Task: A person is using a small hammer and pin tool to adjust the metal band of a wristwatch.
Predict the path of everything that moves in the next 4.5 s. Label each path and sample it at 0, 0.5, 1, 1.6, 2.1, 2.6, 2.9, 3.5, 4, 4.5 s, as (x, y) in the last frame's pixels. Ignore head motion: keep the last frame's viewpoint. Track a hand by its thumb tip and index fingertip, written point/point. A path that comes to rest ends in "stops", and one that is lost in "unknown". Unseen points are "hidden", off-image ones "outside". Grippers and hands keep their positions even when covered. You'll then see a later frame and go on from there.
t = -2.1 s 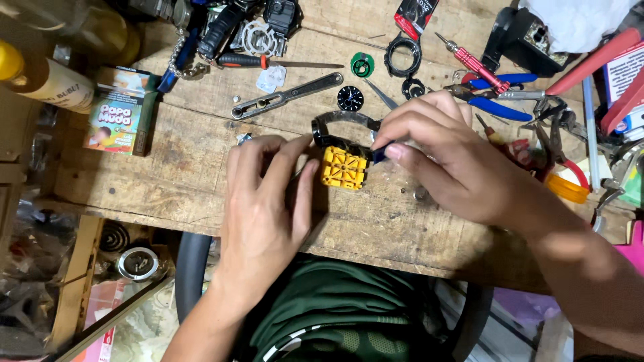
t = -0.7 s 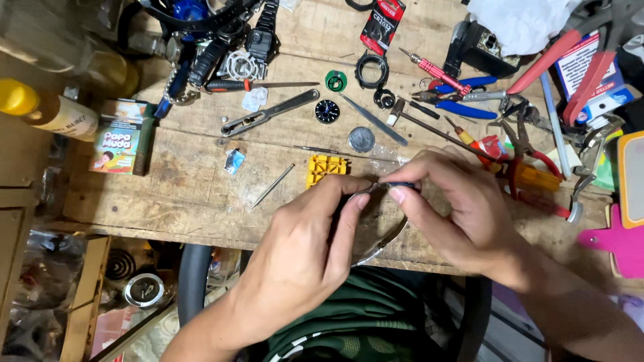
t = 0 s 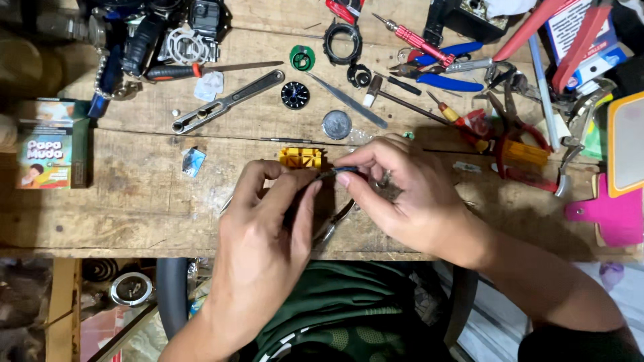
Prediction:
dark metal-band wristwatch: (335, 199) (318, 194) (327, 177) (316, 183) (310, 195) (309, 195) (309, 194) (309, 191) (317, 198) (309, 182)
small hammer with white tip: (413, 109) (413, 109) (414, 103) (424, 106) (374, 187) (375, 186) (387, 193) (445, 199) (399, 146) (405, 79)
left hand: (313, 191)/(316, 178) (304, 188)/(304, 184) (312, 186)/(308, 190) (302, 186)/(302, 194) (301, 188)/(301, 194) (301, 190)/(301, 196) (299, 189)/(299, 192) (300, 191)/(299, 195) (304, 188)/(304, 186) (303, 204)/(315, 161)
right hand: (347, 181)/(345, 167) (334, 180)/(345, 172) (437, 122)/(438, 113) (441, 143)/(439, 125) (413, 211)/(393, 196) (414, 215)/(399, 196) (425, 218)/(406, 203) (423, 219)/(408, 210) (373, 192)/(393, 177) (363, 184)/(401, 166)

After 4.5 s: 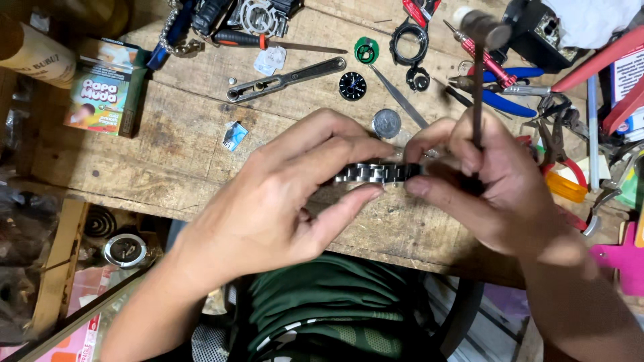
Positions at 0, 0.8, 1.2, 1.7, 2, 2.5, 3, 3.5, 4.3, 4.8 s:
dark metal-band wristwatch: (372, 173) (329, 124) (333, 122) (335, 122) (337, 121) (332, 124) (347, 117) (347, 135) (342, 134) (340, 117)
small hammer with white tip: (478, 90) (384, 160) (378, 158) (371, 165) (376, 158) (381, 162) (378, 168) (373, 172) (393, 150) (394, 144)
left hand: (377, 192)/(392, 152) (320, 156)/(329, 157) (331, 158)/(326, 156) (329, 155)/(336, 144) (324, 157)/(327, 126) (292, 156)/(282, 150) (325, 148)/(317, 128) (321, 154)/(312, 133) (322, 150)/(309, 142) (351, 156)/(347, 142)
right hand: (416, 185)/(465, 174) (372, 174)/(400, 172) (376, 166)/(395, 162) (378, 154)/(401, 170) (378, 160)/(400, 164) (383, 160)/(408, 174) (382, 163)/(398, 169) (376, 162)/(398, 171) (375, 161)/(408, 166) (375, 161)/(407, 163)

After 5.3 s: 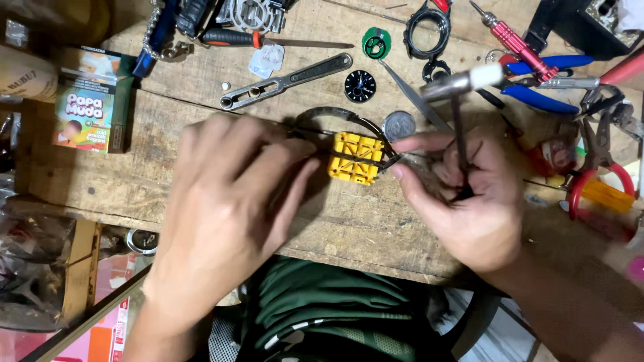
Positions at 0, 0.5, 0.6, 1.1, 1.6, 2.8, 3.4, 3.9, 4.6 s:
dark metal-band wristwatch: (342, 136) (334, 131) (334, 129) (332, 121) (326, 113) stops
small hammer with white tip: (459, 126) (446, 141) (442, 143) (446, 138) (444, 138) (498, 142) (575, 176) (638, 190) (596, 176)
thin steel pin punch: hidden (293, 161) (295, 159) (353, 136) (372, 132) (390, 137) (394, 137) (396, 144) hidden
left hand: (320, 170)/(311, 150) (280, 175)/(272, 168) (277, 175)/(274, 162) (328, 161)/(343, 126) (369, 157)/(366, 133) (381, 157)/(385, 142) (375, 163)/(392, 146) (380, 167)/(394, 153) (376, 171)/(390, 158)
right hand: (398, 170)/(445, 182) (390, 172)/(441, 195) (390, 168)/(441, 194) (390, 171)/(441, 192) (395, 162)/(448, 186) (528, 172)/(516, 153) (580, 196)/(534, 189) (576, 237)/(548, 214) (555, 250)/(562, 248)

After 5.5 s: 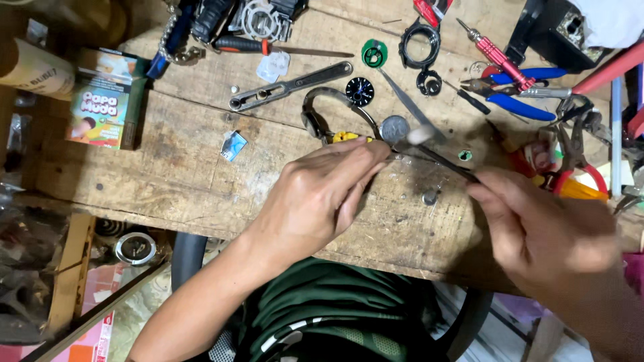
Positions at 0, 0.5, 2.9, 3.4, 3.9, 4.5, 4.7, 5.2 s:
dark metal-band wristwatch: (337, 115) (328, 119) (328, 119) (327, 115) (333, 117) (332, 109) (331, 106) (353, 126)
small hammer with white tip: (448, 164) (414, 150) hidden (597, 216) (639, 189) (438, 136) (413, 125) (413, 125)
thin steel pin punch: hidden hidden (389, 169) (390, 164) (388, 158) (386, 151) (380, 146) (366, 149)
left hand: (379, 170)/(387, 157) (382, 176)/(394, 161) (373, 178)/(390, 161) (374, 172)/(392, 158) (378, 175)/(392, 156) (385, 174)/(388, 156) (385, 170)/(384, 153) (367, 145)/(336, 150)
right hand: (498, 206)/(487, 182) (397, 176)/(405, 152) (531, 259)/(548, 281) (548, 251)/(554, 265) (624, 206)/(578, 248) (457, 157)/(461, 143) (410, 164)/(412, 137) (381, 170)/(377, 153)

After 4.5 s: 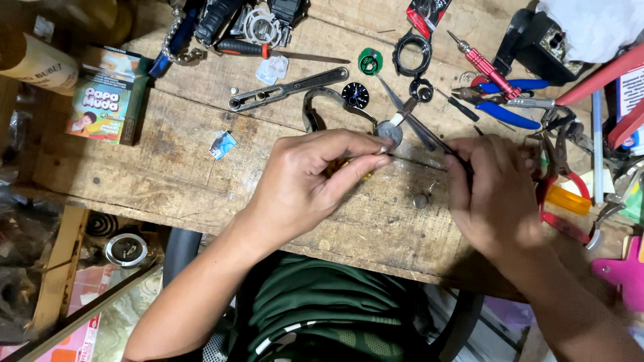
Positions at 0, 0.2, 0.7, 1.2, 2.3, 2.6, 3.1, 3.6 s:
dark metal-band wristwatch: (334, 109) (333, 107) (353, 127) (353, 134) (373, 135) (388, 165) (396, 195) (303, 194)
small hammer with white tip: (433, 138) (408, 123) stops
thin steel pin punch: (383, 150) (378, 145) (365, 146) (351, 202) hidden hidden hidden (339, 172)
left hand: (382, 170)/(385, 154) (382, 166)/(382, 152) (365, 142)/(337, 146) (348, 197)/(350, 178) (300, 191)/(308, 156) (342, 203)/(336, 156) (379, 217)/(397, 208) (285, 188)/(312, 185)
right hand: (451, 160)/(455, 148) (406, 165)/(408, 139) (379, 170)/(375, 153) (382, 170)/(382, 153) (417, 151)/(400, 142) (447, 171)/(417, 166) (500, 180)/(461, 131) (532, 136)/(537, 128)

